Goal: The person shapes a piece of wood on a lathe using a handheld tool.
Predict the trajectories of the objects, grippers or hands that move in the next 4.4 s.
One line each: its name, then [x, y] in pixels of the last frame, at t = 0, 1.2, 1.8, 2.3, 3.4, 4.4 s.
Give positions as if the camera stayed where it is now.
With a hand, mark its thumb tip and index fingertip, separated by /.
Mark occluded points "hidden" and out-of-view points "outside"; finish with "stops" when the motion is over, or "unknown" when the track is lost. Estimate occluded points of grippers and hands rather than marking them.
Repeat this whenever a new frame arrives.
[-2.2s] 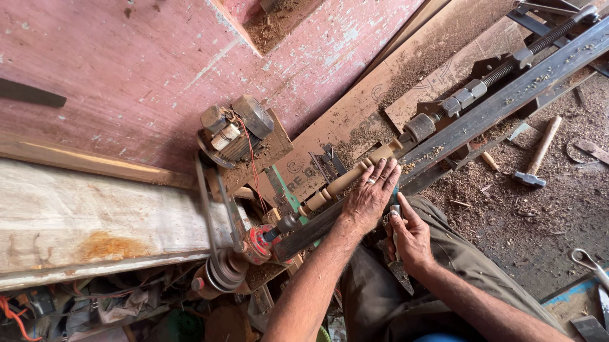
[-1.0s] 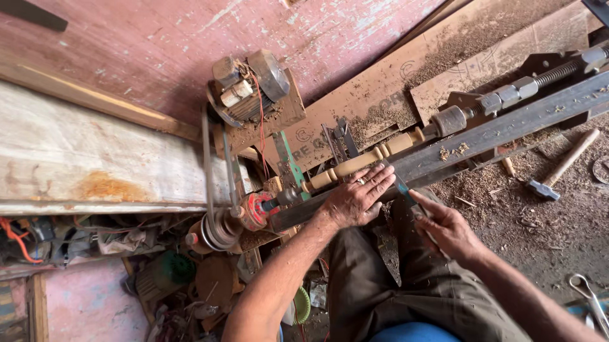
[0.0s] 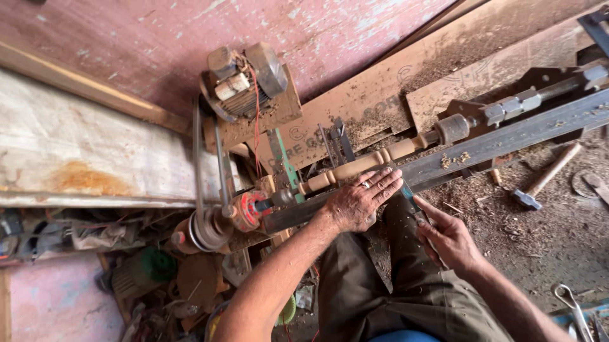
chisel with teal band and wooden handle: [418, 214] [451, 201] [448, 194] [436, 202] [440, 199] [402, 213]
left hand: [373, 205]/[399, 179] [377, 202]/[405, 172] [387, 187]/[411, 169] [398, 184]/[408, 167] [384, 193]/[404, 176] [385, 201]/[397, 186]
right hand: [419, 225]/[419, 199] [458, 201]/[433, 192] [447, 203]/[438, 182] [437, 212]/[429, 192] [440, 207]/[430, 185] [399, 226]/[407, 199]

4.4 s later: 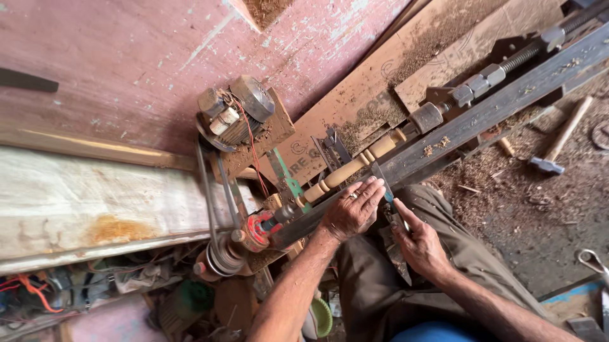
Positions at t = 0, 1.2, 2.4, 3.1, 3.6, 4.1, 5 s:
chisel with teal band and wooden handle: [394, 211] [415, 194] [416, 184] [399, 211] [424, 196] [433, 176] [414, 206]
left hand: [374, 202]/[382, 186] [366, 204]/[385, 177] [366, 203]/[385, 173] [369, 197]/[378, 181] [372, 200]/[389, 176] [375, 201]/[390, 169] [378, 197]/[397, 171]
right hand: [393, 224]/[395, 196] [417, 206]/[403, 184] [420, 199]/[405, 177] [395, 223]/[395, 199] [426, 212]/[409, 192] [432, 185]/[419, 169] [413, 212]/[412, 189]

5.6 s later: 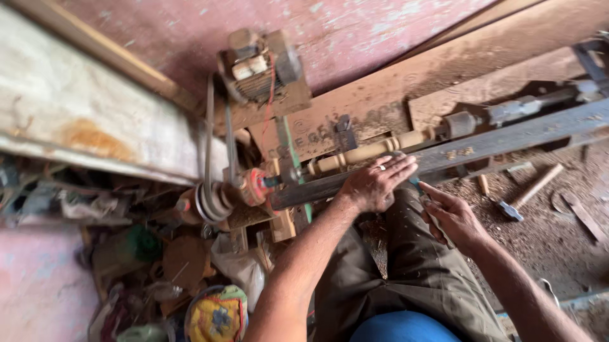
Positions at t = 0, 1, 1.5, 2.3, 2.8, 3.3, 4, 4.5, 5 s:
chisel with teal band and wooden handle: [425, 199] [481, 303] outside outside outside hidden hidden hidden hidden
dark flat steel chisel: hidden hidden outside outside outside [447, 216] [402, 200] stops
left hand: [384, 182]/[414, 162] [365, 149]/[357, 147] [406, 219]/[408, 214] [408, 225]/[412, 218] [435, 258]/[437, 258] [427, 196]/[439, 199] [369, 196]/[390, 174] [358, 190]/[391, 169] [360, 188]/[392, 168]

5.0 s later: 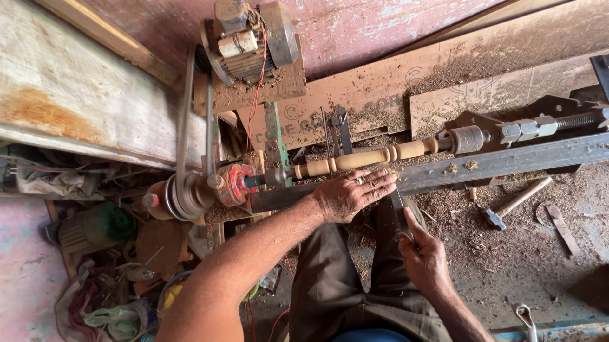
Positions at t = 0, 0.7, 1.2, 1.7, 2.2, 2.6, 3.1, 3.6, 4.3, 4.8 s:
dark flat steel chisel: [402, 217] [419, 209] [397, 212] [414, 209] [416, 202] [398, 212] [381, 215] [372, 216] [396, 216] [416, 204]
left hand: [355, 199]/[394, 184] [358, 202]/[393, 183] [362, 192]/[391, 180] [361, 195]/[394, 178] [366, 191]/[392, 176] [365, 192]/[390, 178] [362, 194]/[386, 178] [363, 195]/[384, 179] stops
right hand: [404, 240]/[407, 211] [428, 227]/[421, 200] [400, 239]/[405, 210] [422, 230]/[418, 204] [433, 222]/[422, 197] [403, 238]/[404, 209] [374, 239]/[389, 211] [363, 234]/[381, 211] [398, 241]/[401, 212] [426, 223]/[416, 197]

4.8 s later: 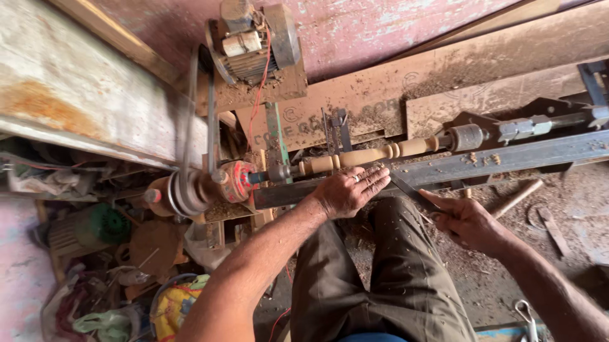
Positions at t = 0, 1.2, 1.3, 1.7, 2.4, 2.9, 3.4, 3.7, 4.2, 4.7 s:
dark flat steel chisel: [421, 199] [398, 209] [403, 207] [395, 211] [398, 208] [381, 216] [397, 207] [387, 211] [392, 204] [412, 205]
left hand: [365, 189]/[387, 176] [370, 190]/[379, 178] [369, 189]/[379, 179] [370, 192]/[377, 179] [370, 193]/[377, 179] [367, 195]/[375, 183] [356, 194]/[372, 181] [372, 195]/[385, 182] [397, 227]/[397, 217] [366, 192]/[389, 180]
right hand: [430, 218]/[420, 193] [406, 234]/[402, 206] [414, 227]/[405, 200] [404, 235]/[399, 207] [407, 231]/[401, 204] [382, 241]/[387, 212] [405, 230]/[400, 204] [388, 239]/[394, 209] [405, 239]/[404, 213] [415, 219]/[414, 196]

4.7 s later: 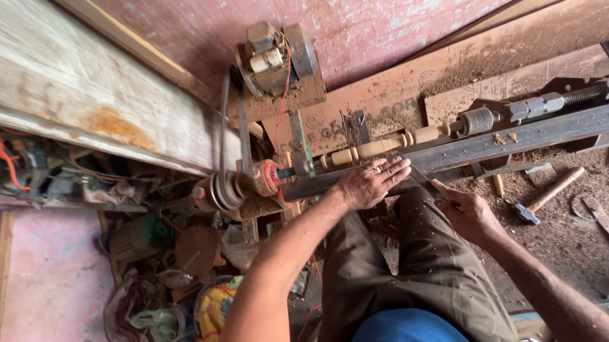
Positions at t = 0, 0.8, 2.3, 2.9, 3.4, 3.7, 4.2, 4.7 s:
dark flat steel chisel: [433, 190] [428, 183] [427, 179] [432, 175] [436, 173] [438, 172] [434, 175] [426, 176]
left hand: [385, 182]/[407, 168] [375, 181]/[403, 161] [389, 169]/[399, 160] [386, 173]/[407, 157] [378, 176]/[410, 155] [381, 173]/[413, 153] [386, 170]/[407, 154] [391, 170]/[400, 159]
right hand: [437, 204]/[434, 181] [437, 198]/[433, 177] [439, 195]/[431, 175] [443, 192]/[437, 172] [447, 190]/[441, 171] [450, 188]/[442, 168] [447, 192]/[439, 171] [439, 194]/[431, 173]

